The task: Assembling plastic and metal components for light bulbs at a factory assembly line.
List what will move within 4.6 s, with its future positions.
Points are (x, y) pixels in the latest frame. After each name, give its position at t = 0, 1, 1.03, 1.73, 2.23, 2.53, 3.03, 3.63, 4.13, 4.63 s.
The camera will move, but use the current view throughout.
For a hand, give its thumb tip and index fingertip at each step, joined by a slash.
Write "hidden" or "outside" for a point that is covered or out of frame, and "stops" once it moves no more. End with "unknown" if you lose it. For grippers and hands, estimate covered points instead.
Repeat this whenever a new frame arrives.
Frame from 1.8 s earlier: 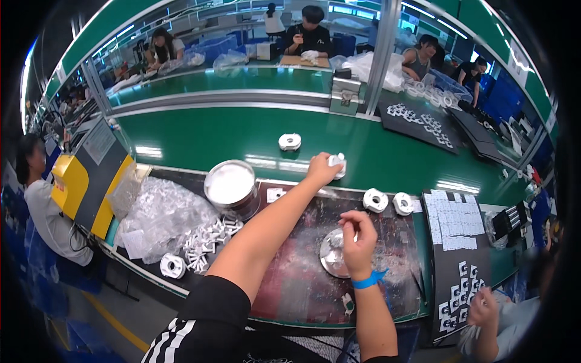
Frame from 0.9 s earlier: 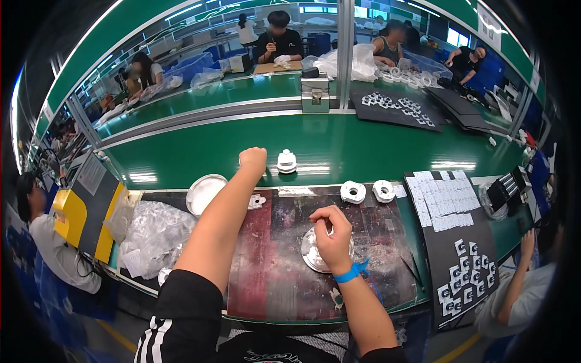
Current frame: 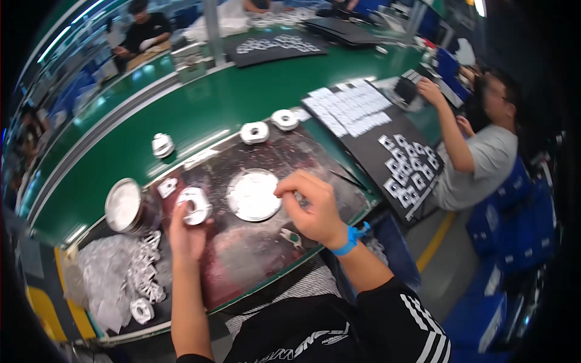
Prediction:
round white plastic housing: (193, 206) (204, 201) (203, 202) (184, 202) (185, 203) (191, 201) (209, 205) stops
square metal LED plate with black lens: hidden (321, 184) (301, 187) (206, 200) (210, 198) (220, 187) (212, 205) stops
left hand: (185, 202)/(191, 191) (206, 202)/(202, 189) (207, 201)/(203, 189) (207, 204)/(181, 190) (204, 206)/(183, 192) (197, 204)/(188, 188) (199, 202)/(208, 189) (218, 205)/(205, 188) (213, 203)/(206, 191) (211, 202)/(208, 191)
right hand: (292, 190)/(285, 190) (339, 189)/(338, 176) (315, 192)/(314, 178) (216, 211)/(204, 186) (214, 212)/(207, 186) (223, 204)/(213, 173) (225, 211)/(211, 194) (224, 210)/(201, 181) (221, 212)/(203, 182) (220, 211)/(205, 187)

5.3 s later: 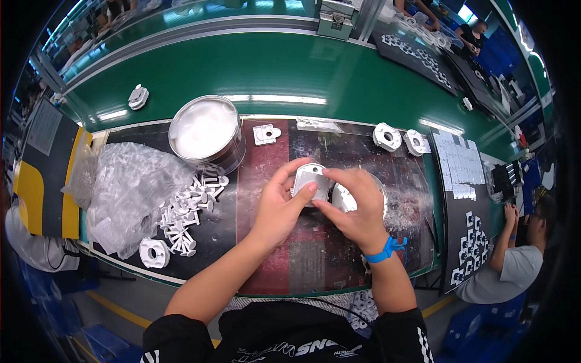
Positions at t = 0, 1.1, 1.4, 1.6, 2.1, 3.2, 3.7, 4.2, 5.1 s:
round white plastic housing: (312, 183) (321, 184) (320, 185) (319, 185) (303, 168) (295, 158) (298, 165) stops
square metal LED plate with black lens: (313, 186) (321, 186) (320, 186) (320, 187) (303, 168) (295, 155) (298, 161) stops
white plastic pin with flat head: hidden hidden hidden hidden hidden (301, 240) (336, 247) (352, 197) (356, 189)
left hand: (315, 186)/(307, 160) (312, 181)/(308, 155) (322, 192)/(313, 160) (322, 192)/(313, 161) (309, 168)/(302, 147) (292, 156)/(286, 139) (294, 163)/(291, 148) (295, 161)/(292, 146) (299, 163)/(294, 147)
right hand: (321, 202)/(329, 173) (330, 194)/(330, 170) (333, 188)/(329, 169) (332, 191)/(329, 169) (330, 199)/(327, 187) (310, 244)/(311, 241) (343, 252)/(346, 248) (359, 203)/(361, 199) (361, 192)/(361, 171)

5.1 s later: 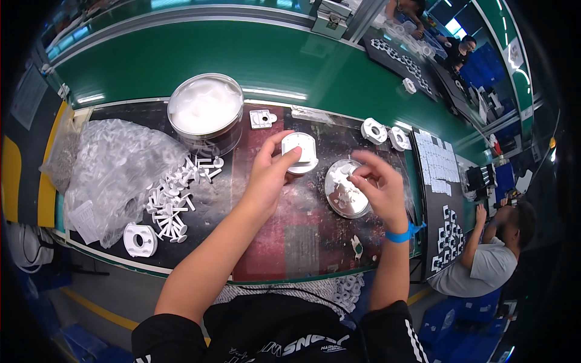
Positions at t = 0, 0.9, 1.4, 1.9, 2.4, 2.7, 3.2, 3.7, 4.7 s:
round white plastic housing: (299, 152) (337, 183) (335, 183) (314, 159) (307, 162) (307, 161) (329, 184) stops
square metal LED plate with black lens: (299, 150) (336, 184) (334, 184) (312, 158) (309, 160) (309, 159) (329, 185) stops
white plastic pin with flat head: (350, 176) (355, 154) (356, 153) (361, 181) (347, 185) (348, 184) (356, 150) (348, 155) (345, 171)
left hand: (299, 149)/(292, 134) (335, 190)/(333, 169) (334, 187)/(333, 167) (309, 157)/(304, 144) (311, 158)/(308, 144) (312, 157)/(309, 142) (334, 186)/(333, 169) stops
right hand: (354, 179)/(355, 160) (350, 168)/(349, 149) (351, 163)/(354, 145) (367, 187)/(369, 180) (357, 192)/(358, 187) (360, 188)/(359, 180) (355, 161)/(358, 144) (349, 166)/(350, 152) (348, 179)/(346, 170)

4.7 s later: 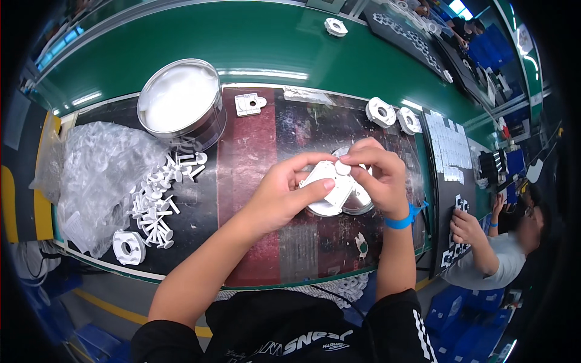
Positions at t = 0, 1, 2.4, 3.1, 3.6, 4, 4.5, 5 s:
round white plastic housing: (327, 188) (383, 198) (369, 68) (317, 39) stops
square metal LED plate with black lens: (328, 187) (387, 200) (363, 63) (310, 35) stops
white plastic pin with flat head: (343, 167) (409, 185) (365, 55) (309, 26) stops
round white plastic housing: (336, 27) (336, 27) (336, 27) (336, 27) outside outside (464, 193) (409, 189)
left hand: (334, 183)/(335, 162) (321, 175)/(320, 147) (312, 57)/(298, 48) (256, 14)/(242, 14) (240, 22)/(235, 7) outside (335, 151)/(311, 105) (323, 155)/(312, 126)
right hand: (350, 170)/(347, 160) (352, 161)/(341, 154) (402, 126)/(397, 120) (397, 124)/(392, 119) (372, 145)/(371, 140) (376, 138)/(377, 133) (399, 146)/(394, 141) (450, 262)/(456, 262)

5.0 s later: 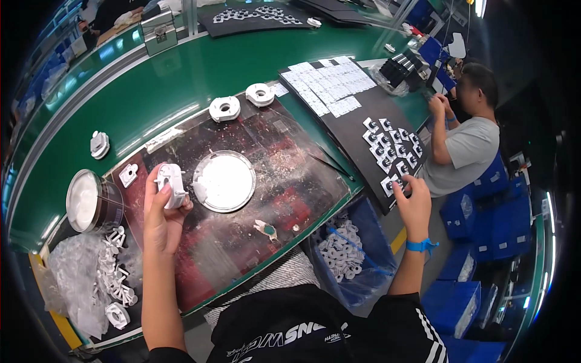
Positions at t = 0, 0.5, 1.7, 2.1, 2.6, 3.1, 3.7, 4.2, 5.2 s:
round white plastic housing: (171, 186) (158, 190) (126, 186) (141, 186) (153, 183) (166, 185) (166, 182) (156, 186) (163, 181)
square metal LED plate with black lens: (399, 186) (343, 172) (172, 178) (185, 157) (182, 158) (185, 158) (199, 134) (188, 157) (170, 180)
left hand: (167, 186)/(162, 166) (179, 186)/(167, 168) (162, 183)/(139, 167) (156, 177)/(155, 164) (165, 178)/(161, 163) (174, 194)/(168, 167) (177, 190)/(172, 169) (167, 179)/(166, 160) (170, 182)/(169, 167)
right hand: (396, 185)/(403, 181) (347, 176)/(349, 167) (181, 199)/(168, 161) (189, 177)/(179, 140) (189, 175)/(178, 143) (189, 160)/(179, 140) (207, 133)/(190, 126) (196, 157)/(178, 143) (186, 187)/(166, 168)

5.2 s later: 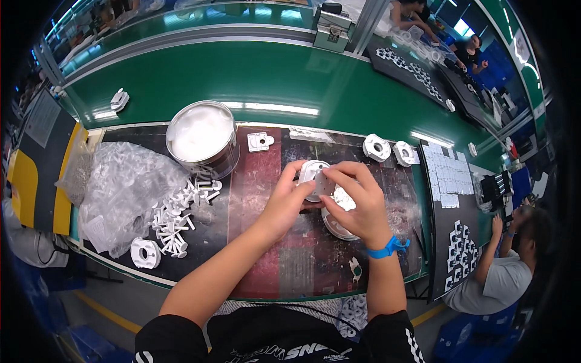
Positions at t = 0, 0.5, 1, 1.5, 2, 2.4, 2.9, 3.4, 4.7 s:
round white plastic housing: (315, 180) (312, 178) (313, 182) (313, 180) (333, 261) (312, 305) (312, 301) (287, 151) (300, 161)
square metal LED plate with black lens: (321, 182) (316, 180) (315, 183) (313, 183) (319, 264) (301, 303) (301, 300) (281, 154) (298, 162)
white plastic pin with flat head: hidden hidden hidden hidden hidden (213, 187) (237, 186) (352, 210) (361, 186)
left hand: (311, 181)/(314, 166) (319, 182)/(308, 166) (315, 178)/(308, 169) (316, 180)/(310, 167) (315, 276)/(351, 238) (294, 314)/(340, 300) (295, 315)/(336, 300) (279, 156)/(289, 128) (302, 158)/(298, 145)
right hand: (328, 198)/(330, 172) (325, 196)/(332, 164) (323, 198)/(334, 168) (320, 198)/(331, 172) (329, 173)/(329, 164) (237, 200)/(225, 187) (252, 194)/(251, 185) (358, 213)/(361, 207) (360, 194)/(363, 173)

